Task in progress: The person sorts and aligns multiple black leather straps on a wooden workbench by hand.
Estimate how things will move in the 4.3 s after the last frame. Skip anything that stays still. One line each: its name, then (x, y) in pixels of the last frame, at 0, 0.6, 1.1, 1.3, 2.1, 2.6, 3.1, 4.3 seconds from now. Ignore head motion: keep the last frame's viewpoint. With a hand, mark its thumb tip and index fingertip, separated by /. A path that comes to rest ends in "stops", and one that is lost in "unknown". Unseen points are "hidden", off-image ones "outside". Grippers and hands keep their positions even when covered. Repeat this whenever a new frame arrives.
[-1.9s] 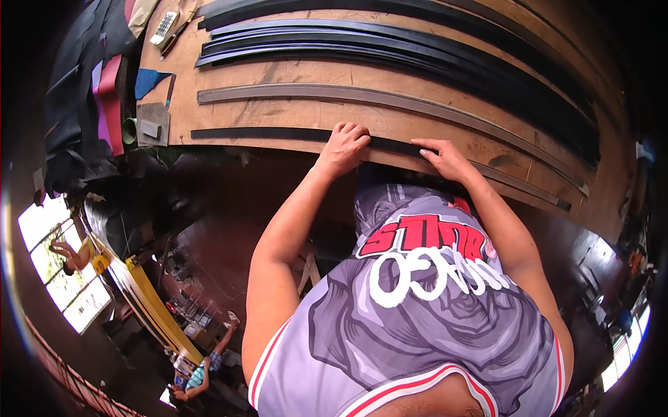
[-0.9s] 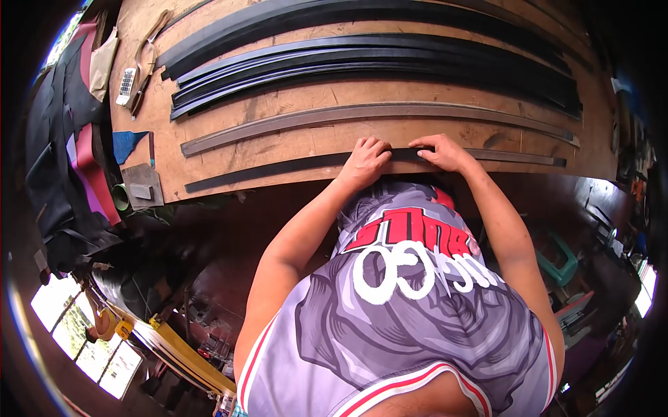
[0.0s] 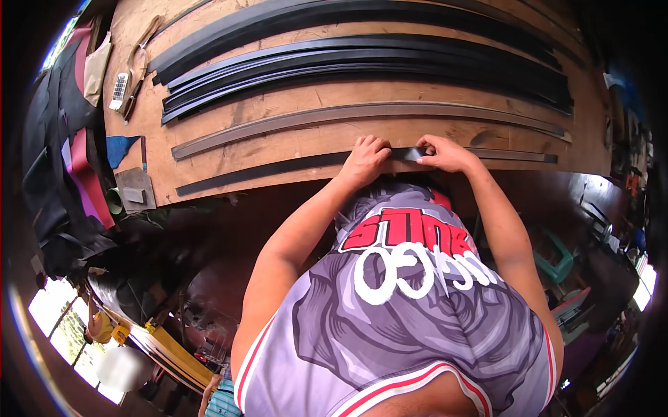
black leather strap: (328, 160) (346, 158) (349, 160) (361, 159) (387, 158) (391, 162) (389, 162) (380, 164)
left hand: (384, 162)/(389, 154) (384, 163)/(390, 155) (388, 162)/(391, 154) (438, 154)/(437, 139) (382, 173)/(376, 161) (420, 178)/(411, 161) (422, 175)/(410, 155) (387, 174)/(362, 157)
right hand: (420, 160)/(420, 148) (443, 160)/(432, 150) (443, 156)/(434, 145) (443, 155)/(435, 145) (451, 156)/(443, 146) (461, 161)/(453, 151) stops

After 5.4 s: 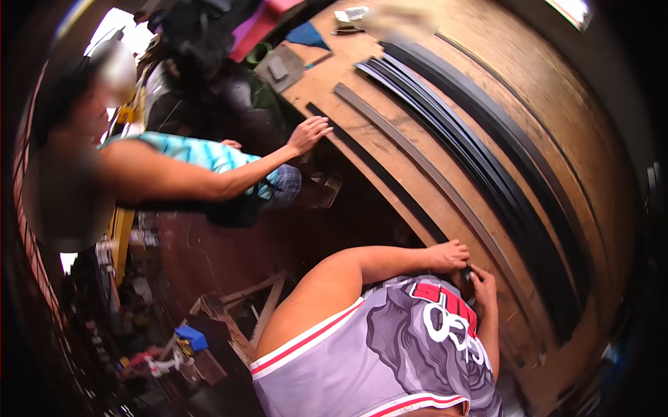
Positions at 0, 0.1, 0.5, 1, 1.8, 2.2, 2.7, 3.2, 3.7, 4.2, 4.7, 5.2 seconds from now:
black leather strap: (407, 199) (404, 196) (409, 205) (410, 215) (415, 232) (418, 222) (439, 243) (441, 245) (443, 246) (444, 247) (439, 241) (438, 242)
left hand: (455, 269)/(457, 266) (455, 270)/(457, 266) (447, 253)/(437, 233) (447, 251)/(433, 230) unknown
right hand: (471, 275)/(471, 266) (471, 274)/(471, 266) (459, 270)/(463, 256) (462, 287)/(463, 276) (472, 307)/(466, 301) (478, 307)/(478, 289) (479, 300)/(479, 289) (480, 298)/(479, 288) (481, 299)/(480, 290) stops

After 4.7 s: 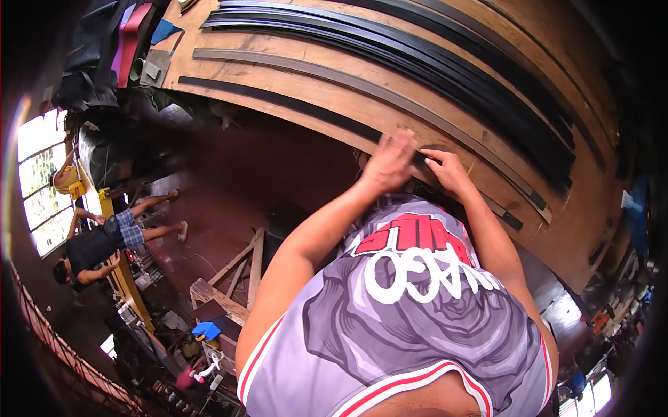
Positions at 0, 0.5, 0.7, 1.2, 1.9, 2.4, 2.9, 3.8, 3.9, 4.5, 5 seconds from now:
black leather strap: (334, 119) (337, 120) (343, 123) (350, 127) (351, 126) (349, 125) (366, 132) (376, 138) stops
left hand: (410, 168)/(409, 139) (329, 136)/(324, 106) (332, 133)/(331, 111) (398, 158)/(405, 153) (401, 160)/(406, 155) (408, 164)/(414, 160) (409, 164)/(415, 160) (423, 173)/(427, 168) (427, 174)/(431, 170) (440, 181)/(446, 179) (445, 185)/(452, 181)
right hand: (428, 161)/(423, 151) (429, 164)/(425, 154) (429, 164)/(425, 155) (426, 163)/(424, 156) (427, 160)/(426, 155) (430, 167)/(432, 159) (451, 189)/(448, 186) (463, 185)/(463, 179) stops

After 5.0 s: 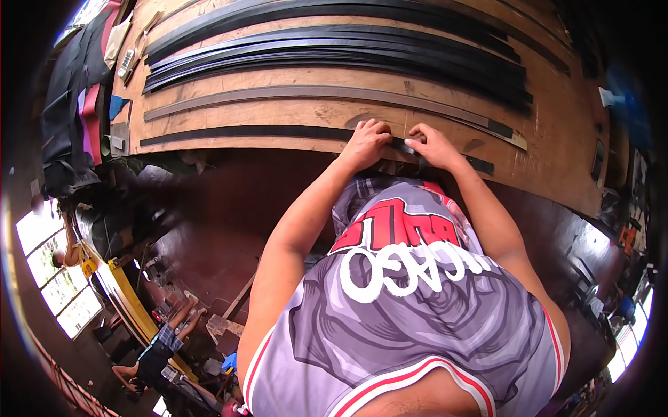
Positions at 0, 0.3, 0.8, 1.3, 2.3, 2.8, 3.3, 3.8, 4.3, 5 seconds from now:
black leather strap: (303, 131) (304, 131) (306, 132) (308, 132) (313, 132) (316, 131) (322, 132) (325, 132) (328, 133) (339, 134)
left hand: (385, 148)/(390, 142) (385, 149)/(392, 143) (386, 149)/(391, 143) (389, 150)/(393, 145) (406, 154)/(410, 147) (411, 155)/(414, 149) (432, 160)/(436, 153) (436, 161)/(438, 153) stops
right hand: (406, 143)/(411, 138) (418, 148)/(416, 144) (433, 146)/(429, 139) (432, 145)/(428, 142) (454, 155)/(452, 147) (452, 154)/(451, 149) (452, 153)/(452, 148) (452, 152)/(454, 148) (475, 162)/(479, 153) (477, 156)/(479, 155)

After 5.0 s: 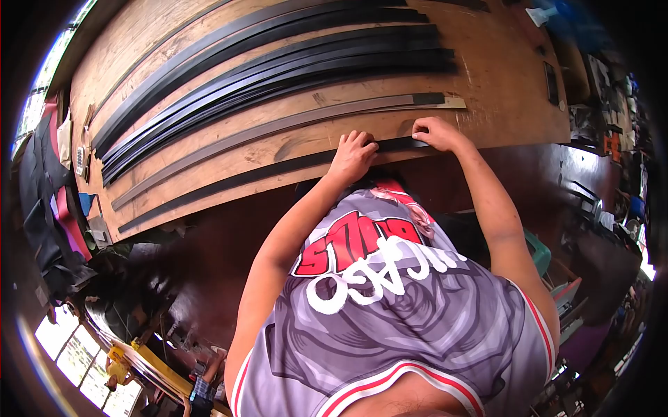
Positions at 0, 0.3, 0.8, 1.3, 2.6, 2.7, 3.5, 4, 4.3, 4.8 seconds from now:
black leather strap: (271, 170) (272, 170) (288, 165) (292, 165) (315, 158) (315, 159) (265, 172) (289, 166) (287, 169) (264, 173)
left hand: (375, 157)/(375, 149) (385, 157)/(386, 147) (406, 150)/(406, 142) (405, 150)/(406, 143) (417, 148)/(418, 142) (417, 148)/(418, 142) (404, 171)/(412, 144) (299, 177)/(271, 157) (330, 172)/(312, 146) (269, 186)/(242, 169)
right hand: (415, 136)/(417, 133) (414, 136)/(416, 133) (418, 137)/(420, 131) (431, 136)/(432, 131) (441, 139)/(443, 131) (443, 137)/(445, 130) (410, 159)/(417, 133) (425, 158)/(446, 136) (330, 177)/(331, 143) (409, 154)/(425, 129)

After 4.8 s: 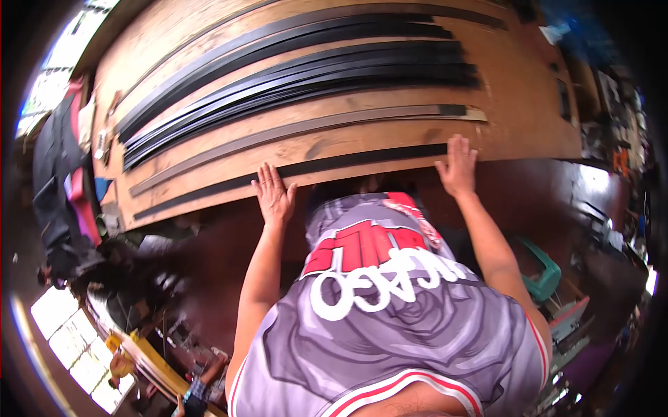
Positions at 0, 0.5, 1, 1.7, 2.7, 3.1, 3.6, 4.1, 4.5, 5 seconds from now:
black leather strap: (294, 169) (271, 173) (233, 184) (201, 191) (294, 161) (289, 161) (255, 169) (207, 185) (205, 186) (231, 176)
left hand: (298, 183)/(272, 164) (322, 187)/(307, 158) (193, 203)/(172, 195) (148, 203)/(137, 208) (247, 186)/(226, 166) (261, 185)/(239, 162) (259, 189)/(238, 166) (146, 196)/(138, 204) (136, 196)/(129, 207) (178, 202)/(174, 187)
right hand: (435, 161)/(450, 138) (372, 176)/(375, 142) (385, 180)/(381, 140) (381, 185)/(377, 139) (348, 163)/(363, 134) (427, 141)/(450, 123) (374, 165)/(384, 139) (383, 169)/(395, 138) (380, 174)/(393, 138) (399, 161)/(393, 135)

